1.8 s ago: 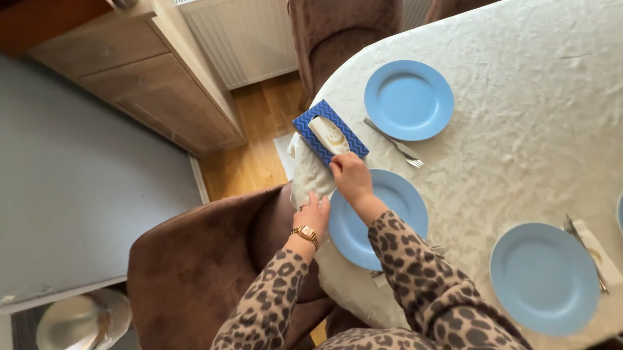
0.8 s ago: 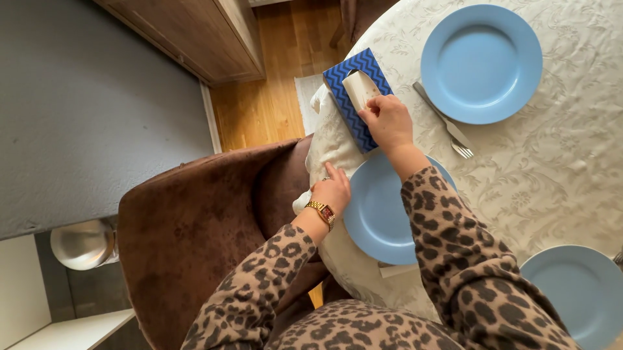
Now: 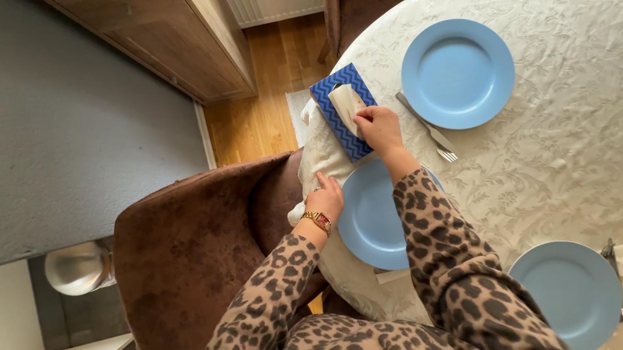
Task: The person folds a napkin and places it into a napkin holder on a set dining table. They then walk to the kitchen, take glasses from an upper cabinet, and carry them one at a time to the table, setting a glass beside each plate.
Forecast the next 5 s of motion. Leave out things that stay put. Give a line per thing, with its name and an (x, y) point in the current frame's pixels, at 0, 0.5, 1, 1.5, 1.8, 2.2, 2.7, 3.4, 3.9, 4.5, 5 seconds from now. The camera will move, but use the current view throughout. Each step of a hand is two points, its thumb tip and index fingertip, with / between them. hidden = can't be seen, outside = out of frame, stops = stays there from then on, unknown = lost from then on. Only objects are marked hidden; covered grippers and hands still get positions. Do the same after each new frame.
blue zigzag napkin box: (346, 111) (346, 111) (346, 111) (354, 104) (365, 111) (358, 107) (346, 132) (385, 251) (395, 248) (388, 239) (386, 242)
white napkin with gold crescent: (348, 107) (349, 108) (349, 105) (394, 89) (406, 102) (389, 93) (380, 131) (462, 238) (411, 298) (436, 272) (423, 239)
left hand: (330, 198)/(332, 181) (330, 196)/(331, 180) (331, 195)/(331, 179) (327, 197)/(329, 178) (328, 196)/(330, 178) (329, 198)/(331, 180) (358, 150)/(338, 153) (366, 288)/(349, 237) (375, 291)/(353, 242) (378, 267)/(354, 236) (387, 231)/(387, 241)
right hand: (354, 118)/(355, 115) (353, 119)/(356, 114) (356, 113)/(357, 113) (396, 105)/(391, 107) (415, 117)/(407, 120) (384, 118)/(388, 126) (371, 145)/(371, 153) (447, 232)/(440, 242) (368, 323)/(421, 304) (464, 289)/(461, 290) (411, 273)/(408, 269)

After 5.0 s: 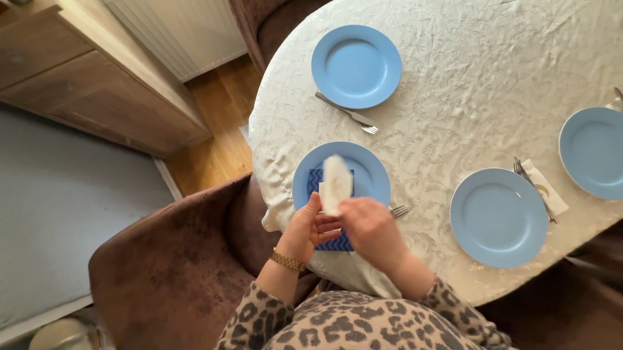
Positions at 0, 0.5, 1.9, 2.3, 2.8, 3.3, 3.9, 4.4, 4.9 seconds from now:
blue zigzag napkin box: (331, 210) (331, 210) (331, 210) (331, 210) (331, 210) (333, 212) (288, 236) (334, 285) (464, 197)
white napkin with gold crescent: (336, 185) (317, 173) (324, 113) stops
silver knife and fork: (348, 114) (348, 117) (347, 121) (320, 117) (325, 110) stops
left hand: (317, 193)/(328, 207) (319, 175)/(311, 162) (296, 145)/(292, 148) (298, 151)/(298, 152) (309, 191)/(307, 190) (323, 210)/(310, 207) (276, 237)/(262, 222) (308, 307)/(300, 273) (390, 276)/(385, 263)
right hand: (338, 216)/(335, 214) (376, 134)/(382, 139) (380, 136)/(381, 139) (347, 125)/(348, 128) (357, 132)/(363, 128) (344, 206)/(355, 196) (311, 253)/(321, 228) (348, 321)/(354, 276) (461, 230)/(458, 215)

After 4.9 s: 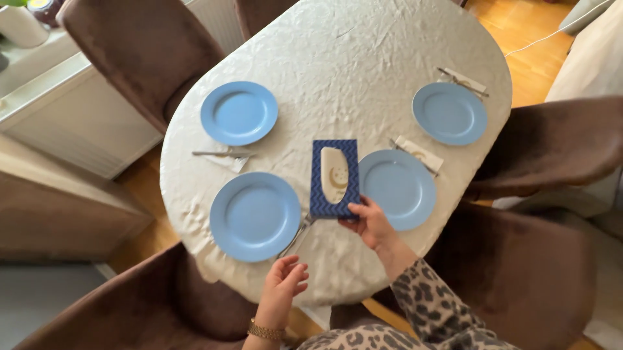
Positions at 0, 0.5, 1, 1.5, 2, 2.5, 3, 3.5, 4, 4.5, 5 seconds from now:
blue zigzag napkin box: (335, 178) (380, 104) (377, 98) (377, 98) hidden hidden hidden hidden hidden hidden hidden
left hand: (301, 266)/(299, 259) (327, 237)/(325, 234) (314, 242)/(311, 236) outside outside outside outside unknown
right hand: (349, 206)/(347, 196) (384, 118)/(384, 121) (344, 191)/(337, 187) outside outside outside outside outside unknown

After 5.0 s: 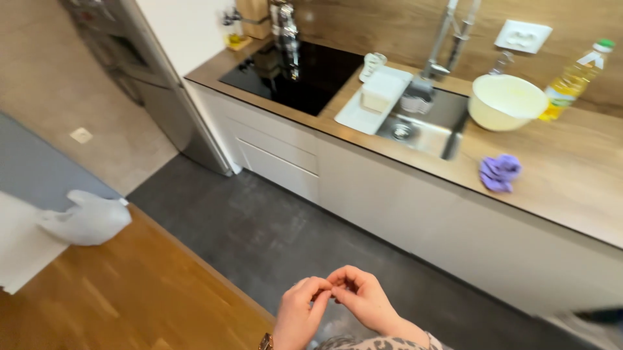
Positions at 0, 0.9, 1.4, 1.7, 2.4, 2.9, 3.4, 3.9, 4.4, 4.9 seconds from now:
left hand: (327, 293)/(329, 293) (249, 153)/(251, 153) (261, 105)/(261, 106) (301, 108)/(300, 110) (438, 151)/(436, 146) (595, 116)/(610, 115) outside outside outside outside
right hand: (332, 289)/(328, 288) (252, 153)/(251, 150) (266, 107)/(263, 106) (305, 113)/(304, 111) (454, 153)/(454, 141) (613, 119)/(614, 109) outside outside outside outside

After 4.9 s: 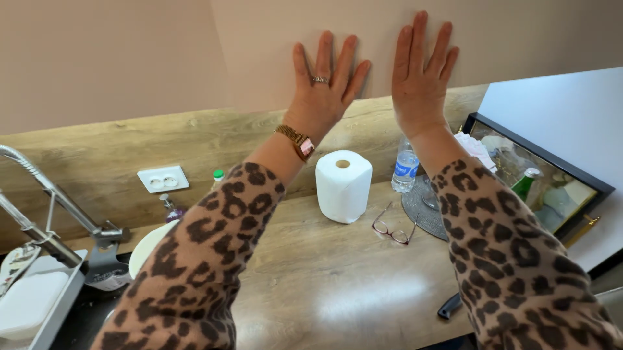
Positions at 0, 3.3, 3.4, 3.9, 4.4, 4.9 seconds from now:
left hand: (345, 80)/(370, 58) (316, 25)/(289, 18) (321, 23)/(289, 18) (326, 20)/(293, 18) (326, 22)/(292, 16) (338, 11)/(310, 11)
right hand: (416, 52)/(408, 29) outside (378, 0)/outside (367, 9)/(392, 3) (383, 13)/(405, 4) (373, 9)/(399, 5)

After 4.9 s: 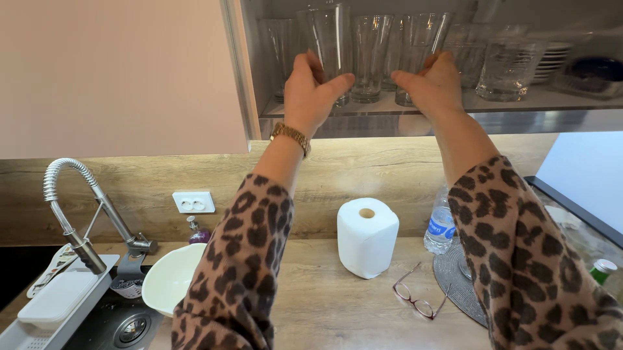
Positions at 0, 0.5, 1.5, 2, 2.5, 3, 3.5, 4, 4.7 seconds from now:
tall clear drinking glass: (328, 53) (370, 178) outside outside hidden hidden hidden hidden hidden
left hand: (352, 76)/(326, 74) (392, 212)/(360, 190) outside outside unknown
right hand: (394, 72)/(424, 69) (430, 165)/(438, 142) outside outside unknown

